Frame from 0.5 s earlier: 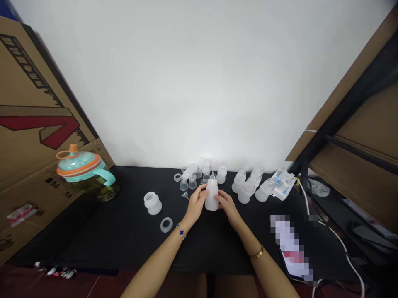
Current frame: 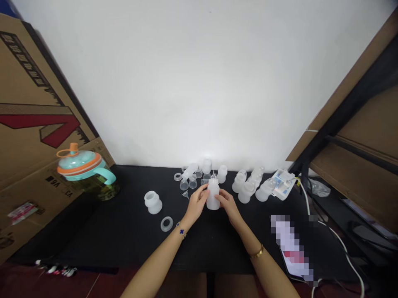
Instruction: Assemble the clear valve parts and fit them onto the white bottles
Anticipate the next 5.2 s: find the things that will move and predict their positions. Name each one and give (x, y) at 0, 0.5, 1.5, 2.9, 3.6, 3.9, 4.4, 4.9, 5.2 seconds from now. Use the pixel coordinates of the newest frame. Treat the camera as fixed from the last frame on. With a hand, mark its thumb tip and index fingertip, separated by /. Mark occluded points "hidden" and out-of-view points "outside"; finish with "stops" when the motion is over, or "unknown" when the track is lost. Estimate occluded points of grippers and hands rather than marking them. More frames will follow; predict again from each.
white baby bottle with nipple: (213, 194) (218, 191) (219, 190) (217, 190) (218, 191) (217, 191) (218, 190) stops
clear plastic bottle cap: (205, 181) (205, 183) (205, 185) (203, 191) (199, 182) (198, 181) stops
left hand: (209, 190)/(210, 184) (203, 189)/(206, 186) (204, 194)/(211, 189) (200, 194)/(203, 187) (202, 186)/(198, 179) (202, 184)/(198, 178) (198, 182)/(196, 178) (196, 181)/(196, 180) (195, 180)/(196, 179)
right hand: (214, 195)/(212, 193) (220, 191)/(217, 190) (221, 190)/(218, 189) (220, 191)/(217, 190) (220, 190)/(218, 189) (220, 191)/(218, 189) (220, 190)/(218, 189) (222, 190)/(220, 189) (224, 188)/(220, 187)

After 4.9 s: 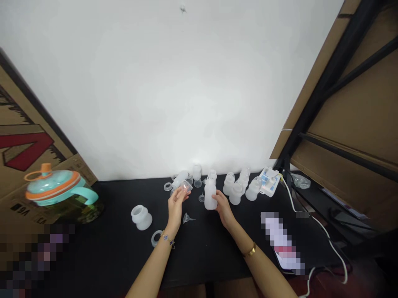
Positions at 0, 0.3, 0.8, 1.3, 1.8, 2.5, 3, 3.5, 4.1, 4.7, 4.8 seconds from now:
white baby bottle with nipple: (210, 195) (211, 194) (211, 195) (209, 195) (206, 199) stops
right hand: (212, 195)/(210, 194) (214, 193)/(210, 192) (214, 192)/(210, 195) (211, 194)/(208, 194) (207, 197)/(205, 197) stops

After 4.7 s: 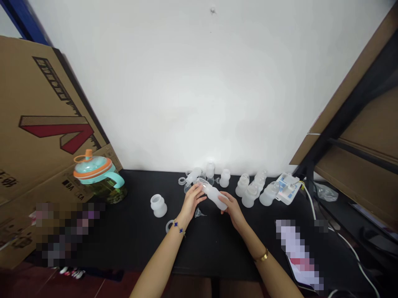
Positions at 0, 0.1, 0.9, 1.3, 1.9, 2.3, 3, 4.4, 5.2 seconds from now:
white baby bottle with nipple: (216, 198) (216, 198) (216, 197) (216, 197) (216, 199) (217, 202) (218, 204) (218, 206) (222, 218)
clear plastic bottle cap: (203, 185) (203, 185) (204, 186) (204, 185) (203, 187) (207, 188) (210, 188) (208, 192) (215, 198)
left hand: (202, 185)/(203, 185) (202, 185)/(203, 185) (204, 186)/(204, 185) (204, 187)/(205, 185) (205, 187)/(205, 185) (207, 189)/(204, 182) (211, 199)/(208, 182) (207, 200)/(207, 182) (214, 206)/(216, 190)
right hand: (219, 196)/(217, 193) (219, 195)/(217, 194) (218, 196)/(217, 193) (219, 196)/(216, 194) (218, 196)/(216, 194) (215, 199)/(214, 195) (215, 199)/(214, 195) (214, 203)/(212, 196) (221, 200)/(216, 189)

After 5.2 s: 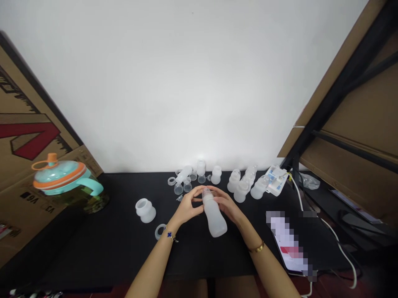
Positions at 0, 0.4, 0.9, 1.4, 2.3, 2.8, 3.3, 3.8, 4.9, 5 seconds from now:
white baby bottle with nipple: (215, 217) (209, 217) (207, 217) (209, 217) (208, 222) (208, 224) (209, 224) (209, 225) (210, 209) (210, 210)
right hand: (213, 198)/(207, 188) (212, 202)/(208, 188) (211, 206)/(206, 189) (210, 207)/(207, 192) (211, 210)/(207, 192) (212, 211)/(207, 193) (213, 212)/(207, 194) (213, 212)/(207, 195) (212, 194)/(204, 193) (212, 194)/(204, 193)

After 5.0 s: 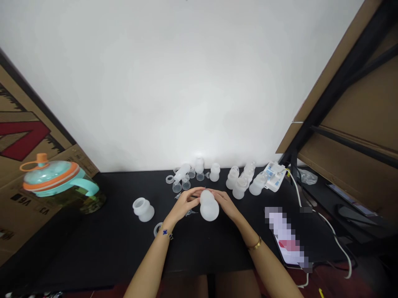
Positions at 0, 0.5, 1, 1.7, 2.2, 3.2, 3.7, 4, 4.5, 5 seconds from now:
white baby bottle with nipple: (209, 207) (210, 211) (210, 214) (210, 217) (209, 217) (212, 216) (210, 218) (210, 213) (212, 198) (210, 195)
left hand: (202, 199)/(206, 188) (204, 199)/(207, 189) (204, 200)/(208, 189) (204, 202)/(208, 191) (204, 202)/(208, 191) (205, 200)/(209, 189) (203, 198)/(207, 188) (203, 194)/(206, 188) (203, 189)/(206, 190) (201, 190)/(200, 195)

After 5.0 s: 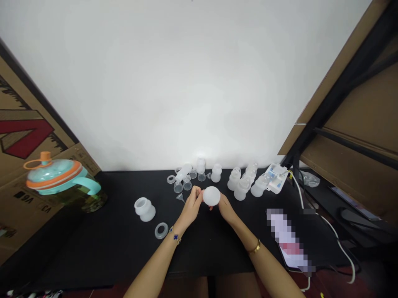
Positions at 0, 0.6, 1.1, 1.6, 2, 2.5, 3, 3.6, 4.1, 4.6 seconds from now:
white baby bottle with nipple: (211, 196) (215, 189) (210, 186) (211, 188) (204, 197) (204, 206) (206, 203) (206, 199) (202, 206) (203, 207)
clear plastic bottle cap: hidden hidden hidden hidden hidden (214, 190) (210, 183) (209, 182) (212, 187) (212, 190)
left hand: (203, 191)/(201, 196) (205, 192)/(206, 187) (204, 191)/(208, 190) (204, 192)/(208, 189) (202, 191)/(206, 185) (205, 190)/(211, 189) (208, 197)/(207, 184) (210, 198)/(204, 183) (205, 193)/(211, 189) (207, 194)/(212, 191)
right hand: (216, 191)/(205, 193) (217, 188)/(208, 194) (214, 188)/(207, 198) (215, 190)/(207, 198) (216, 190)/(210, 185) (217, 192)/(217, 181) (215, 193)/(216, 180) (213, 194)/(210, 187) (212, 197)/(215, 179) (211, 198)/(213, 181)

